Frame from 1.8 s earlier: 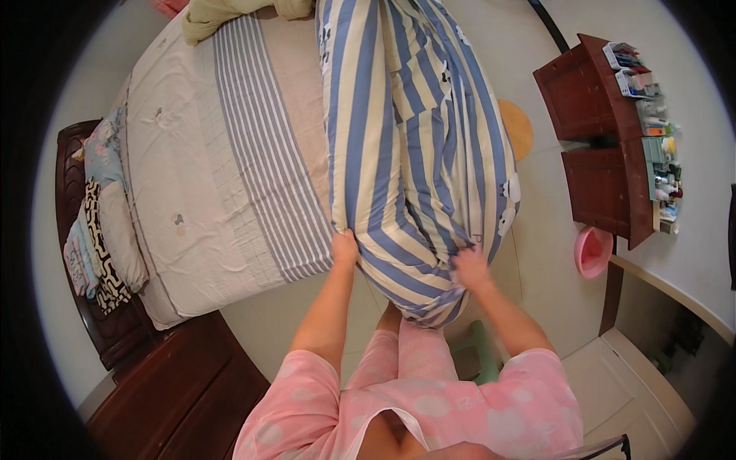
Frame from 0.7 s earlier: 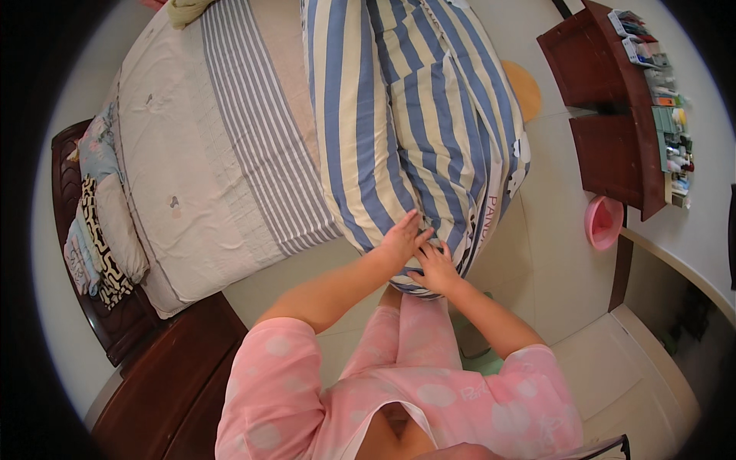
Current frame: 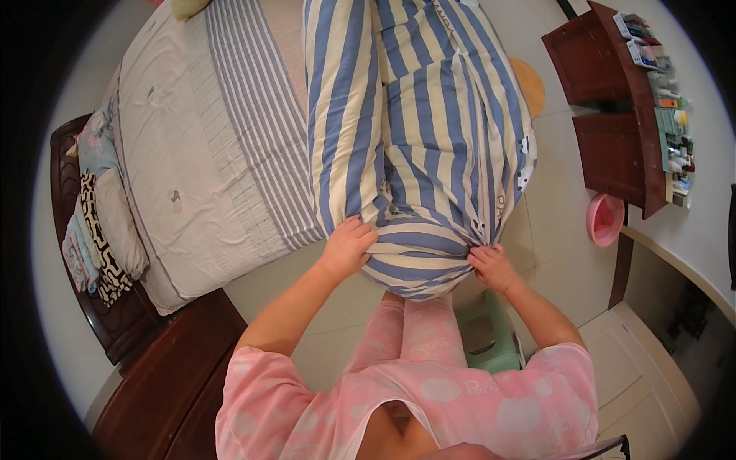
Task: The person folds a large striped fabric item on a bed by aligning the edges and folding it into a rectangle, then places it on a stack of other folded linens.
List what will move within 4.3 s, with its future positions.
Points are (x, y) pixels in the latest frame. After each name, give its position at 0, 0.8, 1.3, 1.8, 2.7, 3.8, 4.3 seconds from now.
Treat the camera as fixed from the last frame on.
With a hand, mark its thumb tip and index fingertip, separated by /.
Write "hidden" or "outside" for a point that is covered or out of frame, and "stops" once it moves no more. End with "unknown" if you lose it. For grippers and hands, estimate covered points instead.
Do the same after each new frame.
blue and cream striped panda quilt: (416, 136) (398, 101) (386, 86) (381, 73) (358, 49) (379, 40) (363, 30)
left hand: (367, 253)/(372, 242) (390, 136)/(383, 100) (308, 150)/(286, 116) (308, 155)/(291, 125) (297, 117)/(274, 101) (330, 82)/(298, 63) (327, 86)/(293, 67)
right hand: (480, 272)/(470, 259) (377, 222)/(356, 203) (460, 126)/(448, 99) (461, 131)/(450, 108) (287, 65)/(292, 36) outside (367, 21)/outside

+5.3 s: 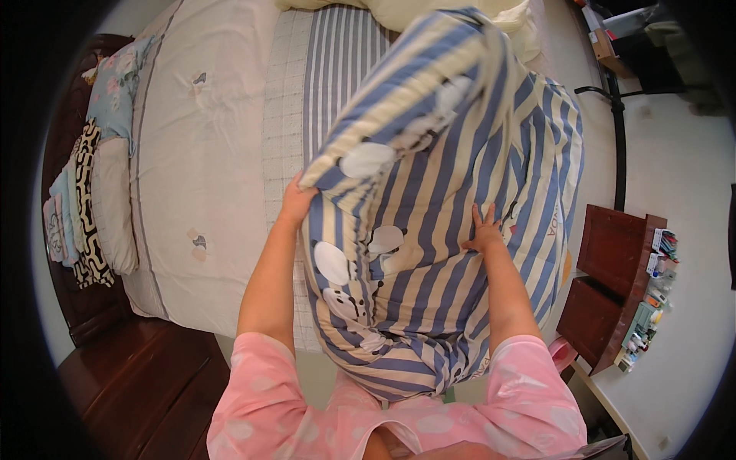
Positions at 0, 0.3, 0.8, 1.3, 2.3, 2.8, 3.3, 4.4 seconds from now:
blue and cream striped panda quilt: (439, 207) (433, 203) (416, 205) (421, 225) (412, 287) (417, 318) (413, 303) (379, 307)
left hand: (322, 189)/(319, 172) (306, 190)/(296, 164) (335, 279)/(324, 245) unknown
right hand: (464, 250)/(476, 207) (468, 248)/(480, 204) (468, 246)/(482, 203) (376, 325)/(379, 293) (358, 405)/(356, 396) (398, 403)/(398, 400) (392, 404)/(388, 394) (355, 368)/(340, 356)

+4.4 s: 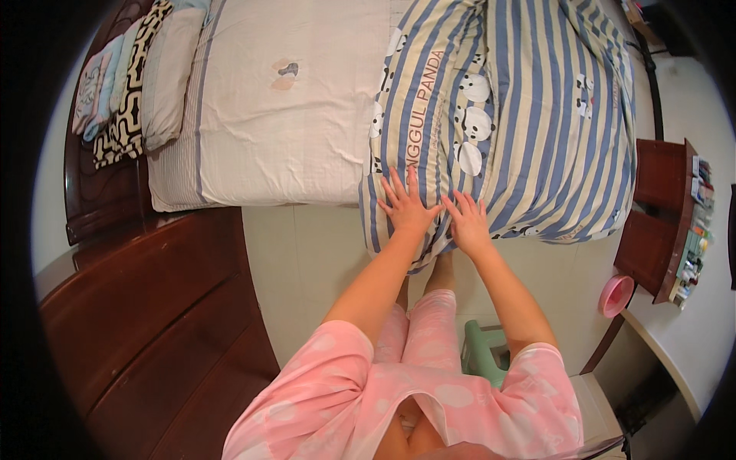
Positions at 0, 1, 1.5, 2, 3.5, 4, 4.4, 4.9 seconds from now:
blue and cream striped panda quilt: (504, 121) (477, 99) (489, 87) (488, 72) (504, 43) (511, 14) (506, 30) (507, 35)
left hand: (435, 207)/(412, 168) (388, 165)/(393, 132) (356, 148)/(359, 120) (352, 149)/(354, 125) (429, 37)/(407, 4) (429, 52)/(410, 21) stops
right hand: (458, 222)/(446, 199) (456, 209)/(442, 187) (452, 216)/(440, 195) (435, 125)/(428, 105) (433, 97)/(432, 95) outside outside (462, 79)/(468, 52)

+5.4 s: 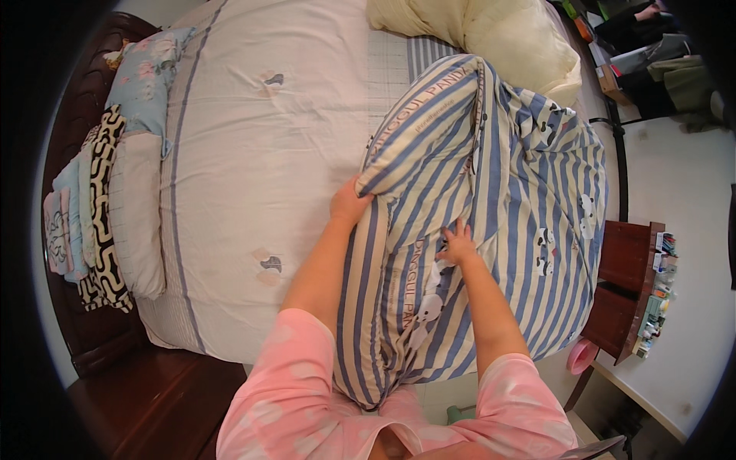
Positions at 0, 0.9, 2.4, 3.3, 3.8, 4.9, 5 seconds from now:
blue and cream striped panda quilt: (474, 221) (419, 233) (416, 281) (387, 335) (374, 329) (347, 303) (354, 297)
left hand: (371, 195)/(360, 178) (324, 276)/(305, 242) (324, 377)/(297, 354) (304, 385)/(292, 371) (264, 377)/(269, 370) (283, 351)/(260, 322) (286, 346)/(261, 313)
right hand: (438, 258)/(443, 229) (348, 259)/(358, 236) (378, 404)/(385, 385) (300, 404)/(305, 398) (353, 412)/(350, 400) (301, 343)/(303, 327) (301, 332)/(305, 314)

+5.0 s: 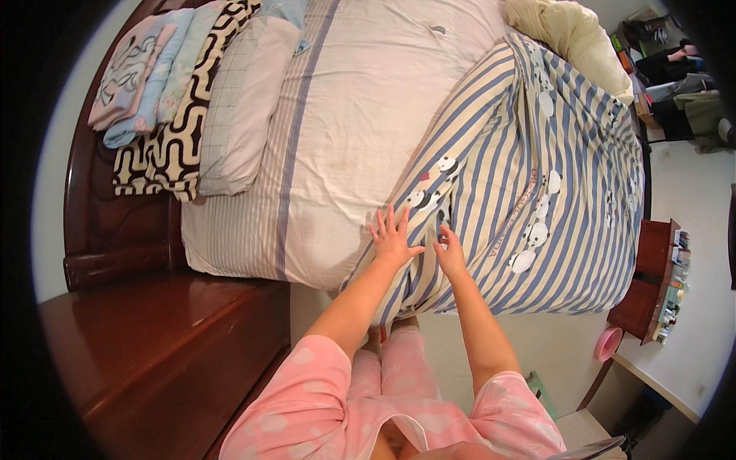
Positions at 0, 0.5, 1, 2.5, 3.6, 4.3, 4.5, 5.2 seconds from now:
blue and cream striped panda quilt: (512, 198) (514, 165) (494, 149) (491, 131) (486, 94) (479, 92) (461, 89) (447, 97)
left hand: (419, 256)/(405, 212) (360, 214)/(358, 201) (409, 170)/(398, 136) (396, 157)/(375, 124) (404, 154)/(378, 131) (389, 147)/(377, 128) (351, 139)/(339, 132) (366, 136)/(351, 110)
right hand: (434, 243)/(442, 225) (449, 128)/(470, 127) (393, 120)/(409, 99) (537, 91)/(540, 90) (387, 54)/(396, 37) (385, 60)/(408, 49) (352, 64)/(363, 48) (450, 46)/(451, 38)

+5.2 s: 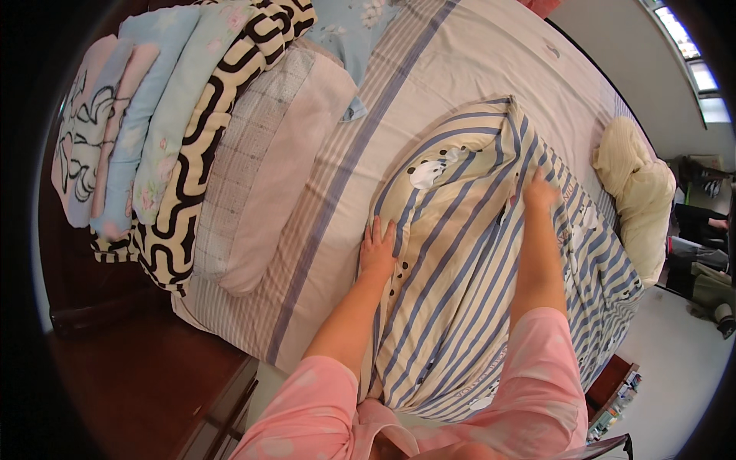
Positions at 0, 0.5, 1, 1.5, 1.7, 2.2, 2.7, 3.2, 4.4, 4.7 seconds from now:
blue and cream striped panda quilt: (497, 259) (502, 250) (497, 239) (493, 279) (492, 298) (469, 320) (438, 331) (412, 331) (416, 339) (411, 346)
left hand: (395, 260)/(390, 223) (397, 259)/(391, 222) (398, 257)/(395, 222) (397, 251)/(395, 214) (396, 277)/(395, 244) (333, 339)/(339, 320) (321, 364)/(328, 351) (296, 372)/(289, 356) (269, 357)/(267, 348) (232, 357)/(240, 347)
right hand: (530, 182)/(536, 169) (450, 137)/(454, 144) (395, 158)/(410, 128) (396, 316)/(408, 292) (390, 346)/(401, 323) (387, 384)/(394, 359) (390, 383)/(399, 355) (397, 379)/(402, 353) (402, 376)/(405, 350) (376, 358)/(379, 347)

